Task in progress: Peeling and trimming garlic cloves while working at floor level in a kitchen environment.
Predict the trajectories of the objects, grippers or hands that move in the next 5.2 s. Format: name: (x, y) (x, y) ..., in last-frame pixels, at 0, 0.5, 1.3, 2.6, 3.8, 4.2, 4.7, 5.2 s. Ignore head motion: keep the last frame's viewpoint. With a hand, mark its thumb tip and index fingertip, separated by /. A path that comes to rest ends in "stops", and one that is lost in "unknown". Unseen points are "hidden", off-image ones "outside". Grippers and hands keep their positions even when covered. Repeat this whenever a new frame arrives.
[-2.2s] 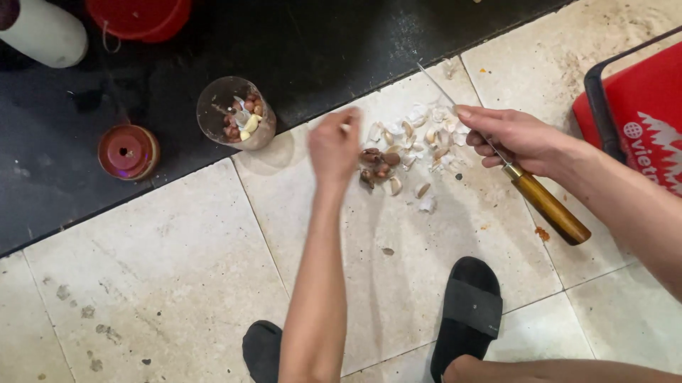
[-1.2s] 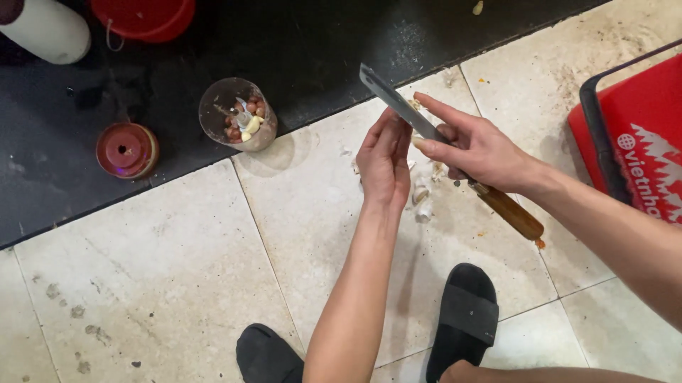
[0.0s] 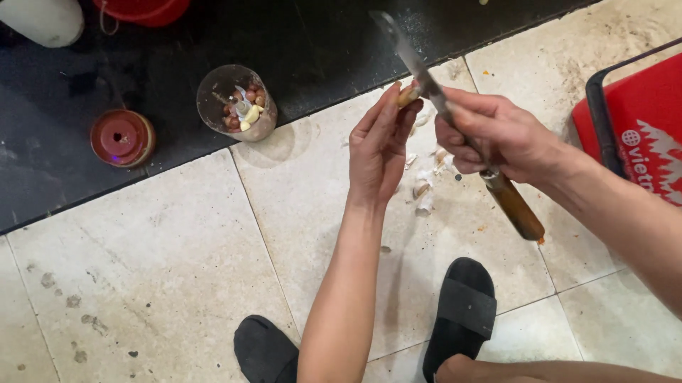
knife with wooden handle: (465, 138) (468, 142) (454, 154) stops
small garlic clove: (407, 96) (410, 108) (388, 102) (385, 104) (386, 103) (392, 104) stops
left hand: (390, 107)/(396, 85) (402, 114)/(404, 98) (378, 115)/(385, 105) (379, 116)/(376, 96) (378, 114)/(369, 89) (378, 114)/(372, 88) (377, 114)/(375, 95) (377, 116)/(374, 97)
right hand: (457, 114)/(426, 111) (455, 125)/(418, 110) (424, 158)/(408, 95) (422, 152)/(400, 93) (431, 142)/(396, 99) stops

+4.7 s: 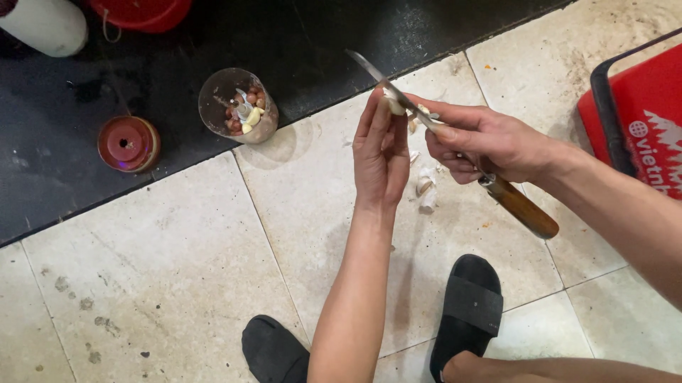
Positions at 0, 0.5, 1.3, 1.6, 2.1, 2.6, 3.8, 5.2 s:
knife with wooden handle: (456, 150) (457, 150) (465, 145) (466, 143) (467, 140) (514, 162) (453, 155) (450, 146)
small garlic clove: (394, 103) (395, 104) (412, 107) (412, 115) (401, 126) hidden (225, 114) (225, 114)
left hand: (381, 111)/(380, 92) (381, 113)/(378, 93) (392, 116)/(392, 96) (392, 118)/(397, 102) (386, 123)/(398, 107) (254, 79)/(269, 75) (386, 121)/(396, 110) (382, 111)/(389, 105)
right hand: (437, 134)/(402, 97) (438, 133)/(401, 98) (449, 122)/(411, 89) (455, 119)/(413, 100) (461, 122)/(415, 106) (467, 116)/(457, 103) (419, 148)/(410, 92) (417, 148)/(406, 90)

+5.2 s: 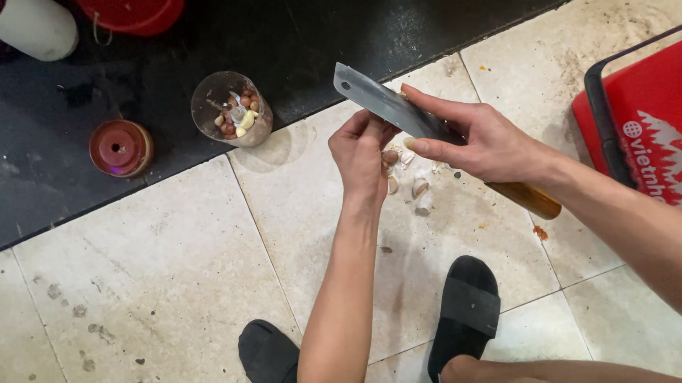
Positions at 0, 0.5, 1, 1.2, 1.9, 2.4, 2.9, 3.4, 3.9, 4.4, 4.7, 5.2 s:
knife with wooden handle: (448, 147) (442, 130) (452, 136) (450, 141) (472, 123) (446, 158) (446, 153) (452, 150) (449, 148) (458, 142) (475, 115) (504, 158)
long garlic clove: hidden hidden (385, 101) (388, 105) (398, 111) (384, 110) (386, 109) (385, 109) (393, 119) (394, 115) (401, 130) (237, 83)
left hand: (379, 111)/(386, 105) (387, 106)/(385, 90) (353, 97)/(379, 92) (390, 106)/(390, 101) (387, 120)/(393, 94) (381, 117)/(379, 96) (374, 118)/(377, 95) (379, 119)/(379, 102) (388, 127)/(386, 108) (383, 113)/(394, 101) (390, 124)/(411, 114) (242, 83)/(236, 77)
right hand: (414, 150)/(402, 90) (421, 133)/(402, 80) (443, 120)/(402, 86) (433, 131)/(398, 97) (450, 103)/(422, 66) (435, 137)/(396, 91) (432, 135)/(394, 105) (436, 130)/(402, 94) (441, 130)/(398, 106) (453, 121)/(409, 97) (472, 95)/(428, 72) (458, 119)/(446, 102)

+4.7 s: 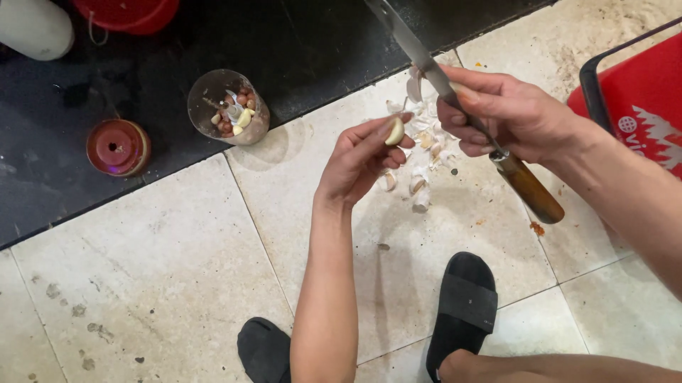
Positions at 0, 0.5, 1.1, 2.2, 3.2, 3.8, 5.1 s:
knife with wooden handle: (467, 115) (499, 157) (492, 162) (434, 150) (424, 143) (423, 139) (419, 136)
long garlic clove: (395, 132) (234, 92) (232, 98) stops
garlic clove: hidden hidden hidden (386, 110) (381, 104) (379, 98) (377, 94)
left hand: (385, 126)/(406, 117) (240, 92)/(233, 86) (377, 143)/(374, 141) (375, 127)/(378, 110) (369, 121)/(373, 108) (364, 113)/(368, 99) (361, 116)/(358, 98)
right hand: (463, 96)/(420, 75) (452, 121)/(440, 105) (441, 133)/(449, 122) (409, 153)/(391, 102) (407, 158)/(387, 98) (407, 155)/(388, 91) (405, 155)/(385, 89)

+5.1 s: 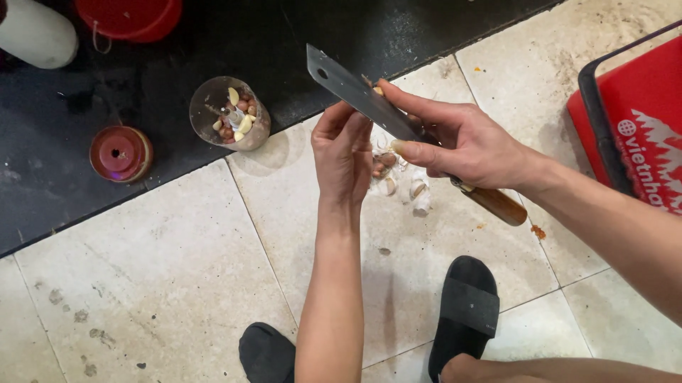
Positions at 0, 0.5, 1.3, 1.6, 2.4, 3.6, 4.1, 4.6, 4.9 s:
knife with wooden handle: (419, 135) (417, 125) (433, 140) (460, 118) (427, 142) (427, 144) (442, 144) (427, 143) (430, 142)
garlic clove: (376, 93) (378, 92) (380, 92) (363, 98) (367, 95) (372, 100) (374, 102) hidden hidden
left hand: (360, 114)/(357, 96) (364, 113)/(360, 99) (371, 104)/(371, 80) (349, 109)/(352, 92) (349, 103)/(359, 91) (356, 103)/(372, 83) (374, 116)/(369, 95) (370, 117)/(369, 108) (370, 118)/(369, 105)
right hand: (404, 154)/(384, 87) (407, 145)/(387, 81) (422, 125)/(387, 86) (447, 98)/(415, 54) (411, 139)/(386, 80) (426, 132)/(383, 100) (424, 131)/(395, 89) (405, 159)/(384, 95) (412, 152)/(387, 95)

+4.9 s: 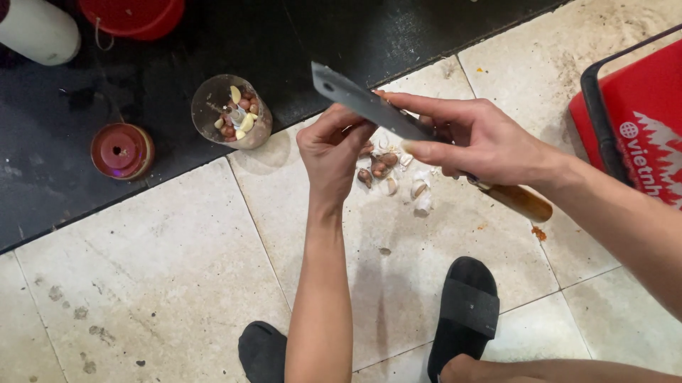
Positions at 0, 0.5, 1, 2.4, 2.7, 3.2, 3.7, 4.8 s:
knife with wooden handle: (432, 143) (431, 141) (421, 144) (478, 152) (481, 154) (435, 154) (431, 148) (429, 132)
garlic clove: (419, 190) (419, 190) (419, 190) (419, 190) (411, 170) (397, 135) (384, 101) (387, 86)
left hand: (371, 119)/(371, 105) (372, 116)/(363, 95) (381, 123)/(368, 92) (401, 163)/(400, 154) (412, 178)/(409, 167) (376, 126)/(380, 109) (372, 122)/(377, 109) (378, 115)/(377, 99)
right hand: (414, 153)/(389, 95) (412, 153)/(389, 86) (395, 167)/(376, 89) (433, 117)/(433, 109) (436, 118)/(429, 91) (405, 154)/(395, 101) (404, 152)/(395, 91) (411, 145)/(398, 85)

